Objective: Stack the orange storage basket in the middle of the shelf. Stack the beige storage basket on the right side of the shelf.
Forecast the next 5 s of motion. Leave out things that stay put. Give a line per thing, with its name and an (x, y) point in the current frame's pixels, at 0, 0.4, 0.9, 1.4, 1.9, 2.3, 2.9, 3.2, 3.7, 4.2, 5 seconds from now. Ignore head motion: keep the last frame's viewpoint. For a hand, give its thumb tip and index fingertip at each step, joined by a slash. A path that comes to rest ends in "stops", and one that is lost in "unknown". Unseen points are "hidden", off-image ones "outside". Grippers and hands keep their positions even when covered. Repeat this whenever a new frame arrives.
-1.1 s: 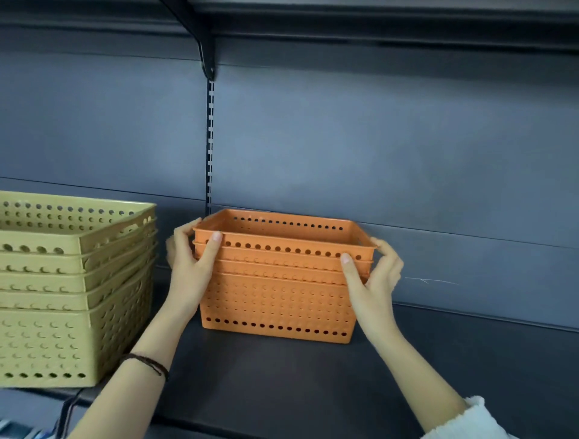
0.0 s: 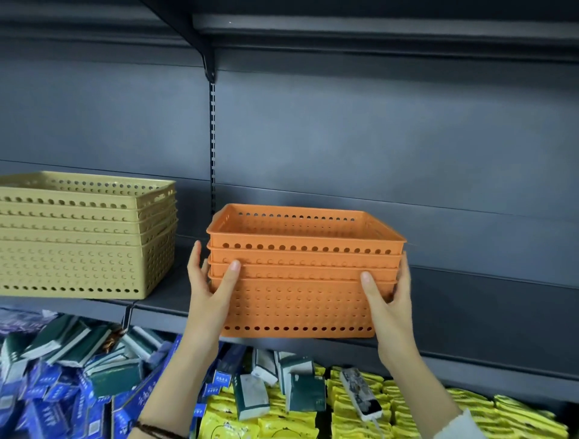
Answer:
stack of orange plastic baskets: (305, 272) (281, 296) (59, 323) outside outside outside outside outside outside outside outside
stack of beige plastic baskets: (80, 234) (80, 234) (80, 234) (80, 234) (80, 234) (80, 234) (80, 234) (80, 234) (80, 234) (80, 234) (95, 238)
left hand: (237, 259)/(202, 234) (178, 293)/(162, 261) unknown
right hand: (363, 275)/(398, 245) (362, 304)/(381, 269) unknown

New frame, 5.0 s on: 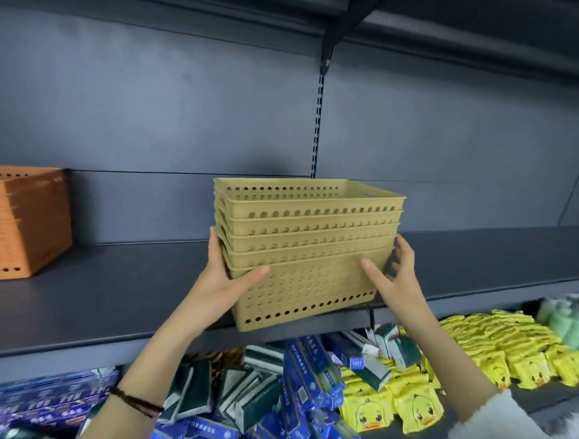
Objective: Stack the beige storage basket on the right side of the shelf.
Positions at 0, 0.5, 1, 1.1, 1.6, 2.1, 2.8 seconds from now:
stack of beige plastic baskets: (306, 249) (318, 239) (282, 229) (264, 231) (174, 246) (171, 235) (170, 221)
left hand: (277, 265)/(218, 215) (309, 236)/(260, 207) (280, 227)/(229, 207) (244, 228)/(197, 206) (27, 221)/(2, 206) (49, 216)/(30, 199) (28, 214)/(4, 199)
right hand: (363, 260)/(390, 231) (391, 225)/(388, 207) (371, 205)/(351, 186) (351, 209)/(332, 187) (201, 224)/(228, 200) (169, 210)/(201, 193) (164, 203)/(195, 190)

